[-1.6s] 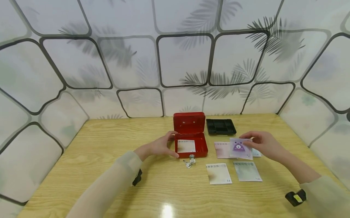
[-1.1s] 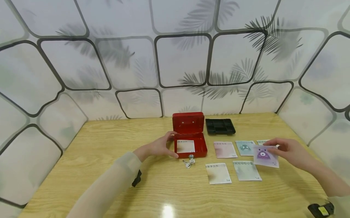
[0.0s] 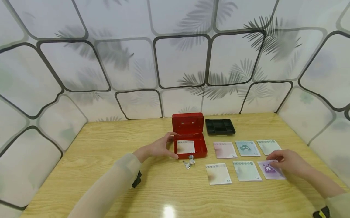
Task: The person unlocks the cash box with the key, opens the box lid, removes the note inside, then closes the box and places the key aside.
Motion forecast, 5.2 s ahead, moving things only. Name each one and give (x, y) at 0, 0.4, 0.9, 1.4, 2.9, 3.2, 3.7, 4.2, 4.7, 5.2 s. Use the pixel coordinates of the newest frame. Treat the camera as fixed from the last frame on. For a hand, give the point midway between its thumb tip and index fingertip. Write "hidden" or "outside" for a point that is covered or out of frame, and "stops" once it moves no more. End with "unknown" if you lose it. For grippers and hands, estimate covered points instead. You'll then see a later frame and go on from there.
beige note: (185, 147) (185, 147) (185, 147) (185, 147) (185, 147) (185, 148) (186, 146) (186, 145) (192, 139) (217, 142)
right hand: (268, 162) (267, 160) (240, 144) (209, 138) (185, 145) (185, 144) (185, 143) (185, 140) (191, 132) (217, 134)

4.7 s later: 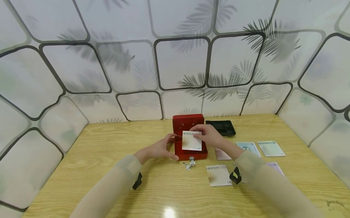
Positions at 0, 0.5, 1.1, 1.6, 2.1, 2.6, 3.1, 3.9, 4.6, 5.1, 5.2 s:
beige note: (192, 140) (217, 143) (253, 154) (292, 162) (300, 168) stops
right hand: (192, 134) (217, 135) (252, 144) (286, 152) (293, 159) (293, 161) (288, 155) (237, 127) (219, 128) stops

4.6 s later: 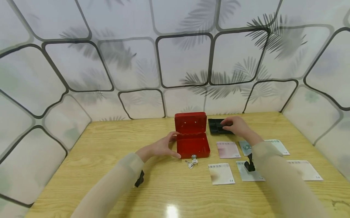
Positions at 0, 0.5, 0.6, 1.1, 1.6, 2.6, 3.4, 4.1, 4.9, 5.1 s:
black coin tray: (219, 127) (219, 127) (219, 126) (221, 126) (224, 126) (205, 138) (188, 143) (188, 144) (188, 144) (191, 146)
right hand: (221, 126) (220, 127) (220, 127) (222, 127) (226, 127) (205, 140) (190, 145) (190, 146) (190, 145) (193, 141)

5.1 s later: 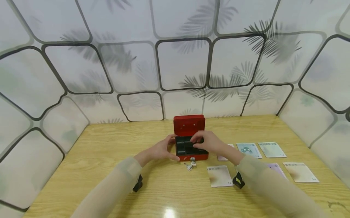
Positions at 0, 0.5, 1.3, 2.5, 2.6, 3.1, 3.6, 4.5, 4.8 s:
left hand: (179, 146) (170, 128) (177, 119) (177, 144) (177, 148) (179, 153) stops
right hand: (192, 144) (208, 121) (201, 117) (205, 143) (205, 146) (205, 151) stops

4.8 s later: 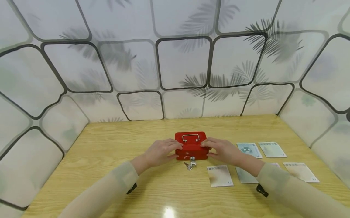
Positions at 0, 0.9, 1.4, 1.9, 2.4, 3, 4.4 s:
left hand: (180, 153) (180, 154) (180, 154) (181, 144) (184, 140) stops
right hand: (204, 152) (204, 154) (203, 154) (203, 154) (203, 153) (202, 153) (196, 164)

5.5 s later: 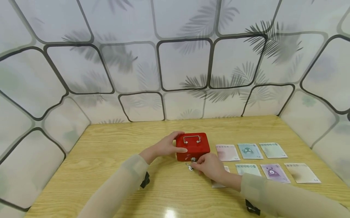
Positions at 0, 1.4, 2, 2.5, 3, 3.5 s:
silver keys on a ring: (191, 166) (193, 162) (193, 162) (193, 170) (188, 177) (185, 181)
right hand: (193, 166) (194, 166) (195, 167) (196, 169) (188, 177) (183, 180)

